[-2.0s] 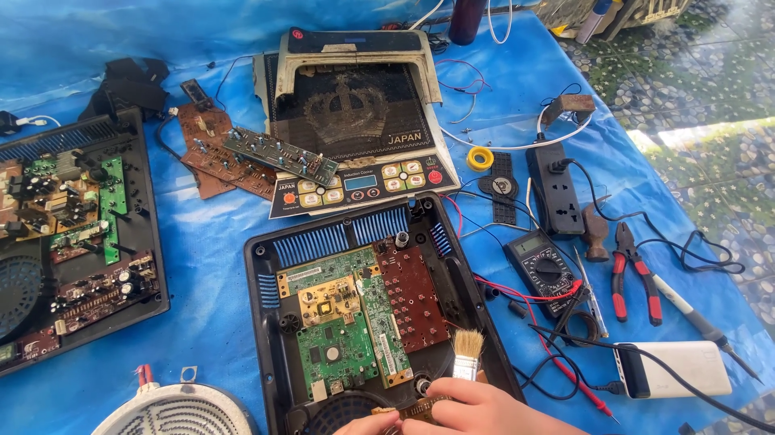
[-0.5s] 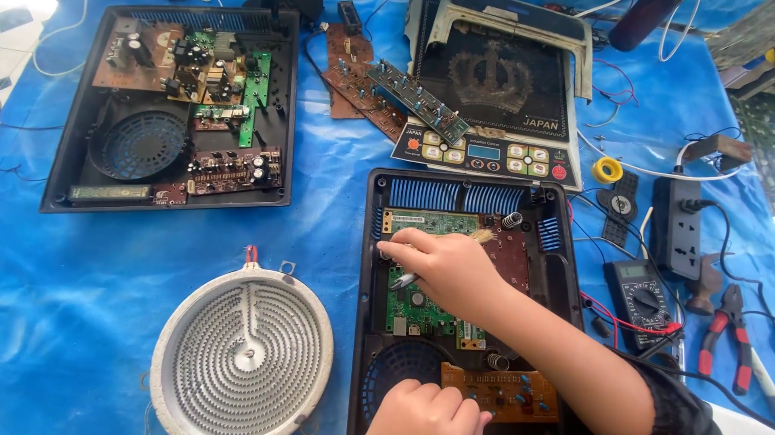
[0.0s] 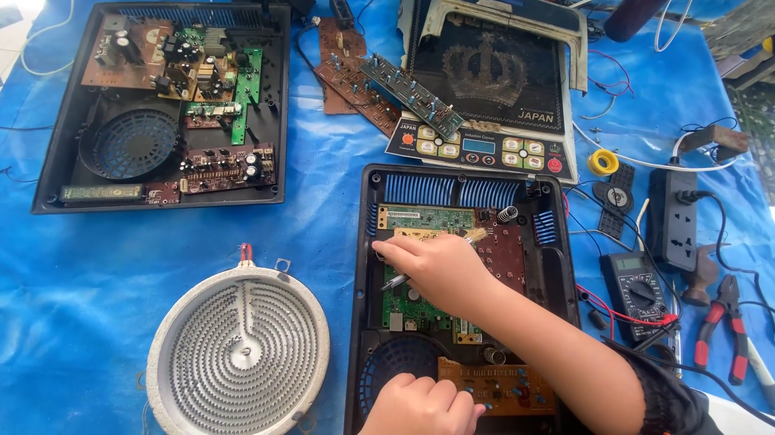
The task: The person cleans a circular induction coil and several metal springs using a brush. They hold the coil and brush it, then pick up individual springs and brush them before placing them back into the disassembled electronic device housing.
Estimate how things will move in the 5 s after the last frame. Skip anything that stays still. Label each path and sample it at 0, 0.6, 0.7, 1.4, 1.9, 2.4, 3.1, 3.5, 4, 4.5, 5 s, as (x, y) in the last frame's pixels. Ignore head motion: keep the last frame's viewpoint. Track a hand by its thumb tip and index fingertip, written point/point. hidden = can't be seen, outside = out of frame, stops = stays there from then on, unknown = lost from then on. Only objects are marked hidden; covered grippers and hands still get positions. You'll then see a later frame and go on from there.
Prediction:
paintbrush with black and grey handle: (430, 261) (430, 264) (431, 263) (474, 260) (642, 306) (618, 318) (595, 369) (554, 397) (587, 375) (556, 330) (549, 324)
metal coil spring: (380, 253) (382, 253) (381, 252) (407, 245) stops
small black cylindrical spacer: hidden hidden hidden hidden hidden hidden (551, 313) (513, 327) (468, 344) (451, 319) (438, 309)
left hand: (478, 398)/(452, 409) (479, 399)/(450, 411) (477, 401)/(449, 411) (472, 403)/(455, 408) (477, 390)/(459, 411) (424, 325)/(410, 347) (461, 367)/(459, 347) (475, 399)/(490, 376) (448, 363)/(461, 340) (440, 332)/(441, 294) (428, 321)/(430, 292)
right hand: (409, 269)/(379, 242) (388, 259)/(383, 238) (389, 259)/(385, 238) (419, 261)/(419, 225) (617, 275)/(620, 251) (576, 307)/(573, 278) (549, 320)/(568, 305) (497, 404)/(508, 393) (612, 356)/(559, 363) (559, 338)/(561, 320) (577, 334)/(568, 319)

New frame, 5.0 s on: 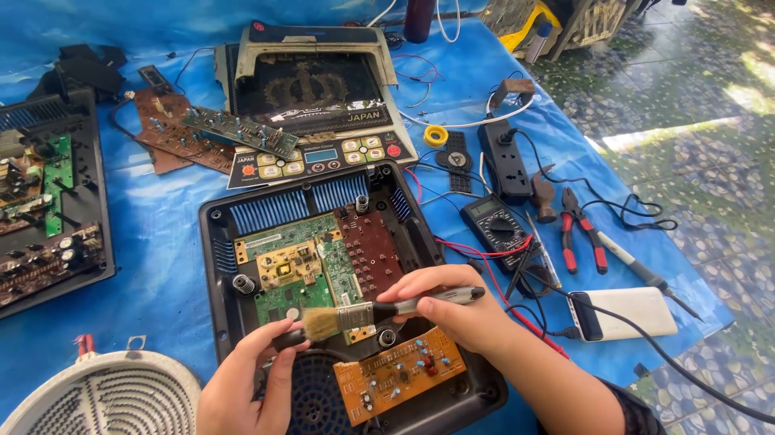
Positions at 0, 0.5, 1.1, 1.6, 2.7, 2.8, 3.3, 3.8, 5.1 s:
paintbrush with black and grey handle: (392, 309) (408, 304) (406, 304) (405, 309) (406, 311) (406, 310) (396, 285) (386, 313) (386, 314)
small black cylindrical spacer: (289, 340) (303, 332) (297, 331) (303, 337) (301, 333) (300, 337) (295, 329) (283, 327) (288, 327)
left hand: (291, 358)/(285, 326) (303, 348)/(298, 314) (302, 344)/(296, 314) (302, 346)/(303, 328) (303, 347)/(299, 322) (305, 351)/(300, 325) (294, 353)/(294, 316) (293, 344)/(279, 311) (297, 350)/(287, 314)
right hand: (420, 308)/(407, 298) (439, 281)/(424, 286) (431, 281)/(420, 287) (428, 283)/(417, 289) (429, 289)/(419, 295) (428, 288)/(419, 293) (415, 297)/(409, 274) (412, 313)/(405, 302) (409, 315)/(398, 304)

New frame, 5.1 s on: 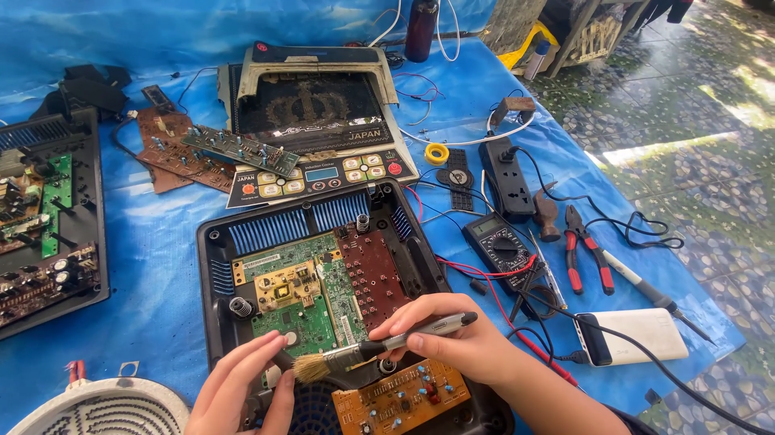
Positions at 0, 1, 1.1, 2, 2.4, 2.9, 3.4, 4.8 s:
left hand: (292, 386)/(282, 347) (288, 382)/(282, 353) (288, 381)/(281, 352) (292, 378)/(287, 362) (292, 378)/(293, 356) (298, 388)/(292, 342) (297, 387)/(291, 348) (302, 385)/(286, 347)
right hand: (409, 346)/(397, 334) (409, 338)/(396, 327) (408, 339)/(395, 328) (405, 341)/(394, 328) (406, 341)/(394, 329) (407, 339)/(393, 333) (407, 325)/(394, 328) (418, 323)/(401, 327)

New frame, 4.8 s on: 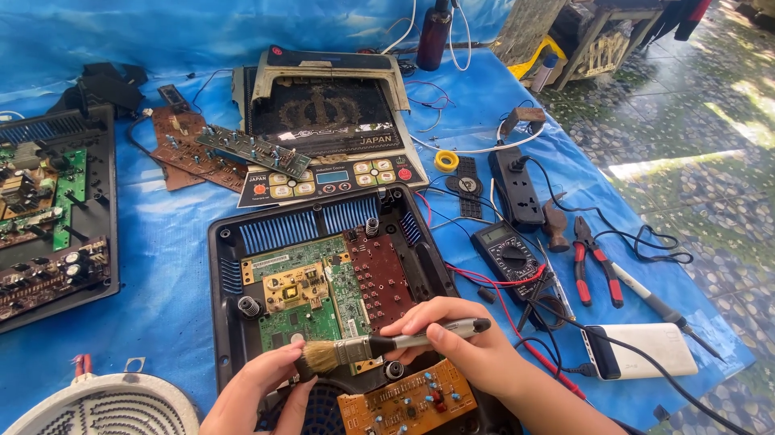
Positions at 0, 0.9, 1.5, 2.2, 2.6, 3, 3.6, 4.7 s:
small black cylindrical spacer: (302, 367) (295, 373) (288, 372) (287, 358) (296, 349) (297, 352) (284, 348) (280, 355)
left hand: (309, 390)/(295, 351) (308, 384)/(302, 362) (298, 383)/(296, 353) (290, 369)/(297, 342) (298, 363)/(301, 336) (306, 373)/(289, 352) (291, 364)/(294, 336) (287, 356)/(293, 341)
right hand: (428, 331)/(411, 334) (430, 340)/(414, 344) (427, 343)/(410, 346) (430, 338)/(411, 343) (430, 334)/(414, 332) (444, 326)/(425, 331) (430, 339)/(412, 344) (433, 355)/(417, 354)

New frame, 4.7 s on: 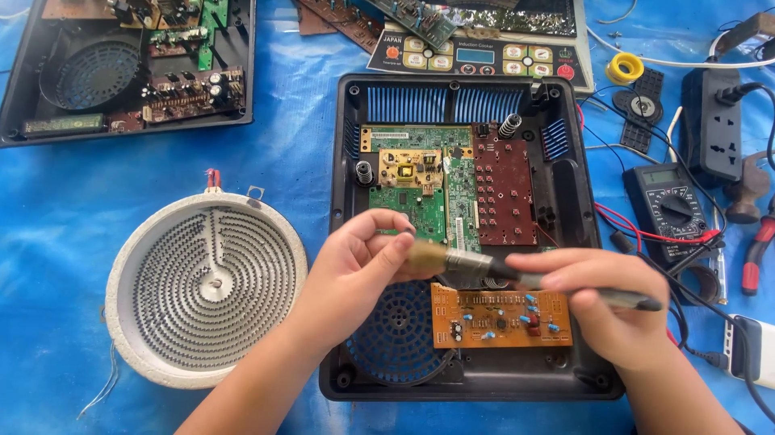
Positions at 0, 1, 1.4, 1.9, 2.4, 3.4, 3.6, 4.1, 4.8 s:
paintbrush with black and grey handle: (527, 277) (585, 230) (687, 266) (699, 247) (706, 291) (567, 333) (572, 329) (595, 331) (591, 304)
small black cylindrical spacer: (621, 243) (621, 243) (621, 243) (621, 243) (613, 247) (481, 335) (472, 327) (467, 311) (453, 296)
left hand: (408, 243)/(413, 229) (420, 259)/(414, 218) (417, 291)/(421, 283) (421, 272)/(405, 304) (429, 274)/(413, 306) (471, 352)/(490, 312) (474, 349)/(468, 315) (452, 329)/(476, 304) (457, 314)/(462, 283)
right hand: (574, 295)/(551, 286) (651, 238)/(612, 227) outside/(748, 260) (664, 207)/(675, 209) (625, 253)/(642, 257) (494, 345)/(497, 330) (501, 345)/(508, 327) (744, 336)/(650, 311) (733, 322)/(653, 300)

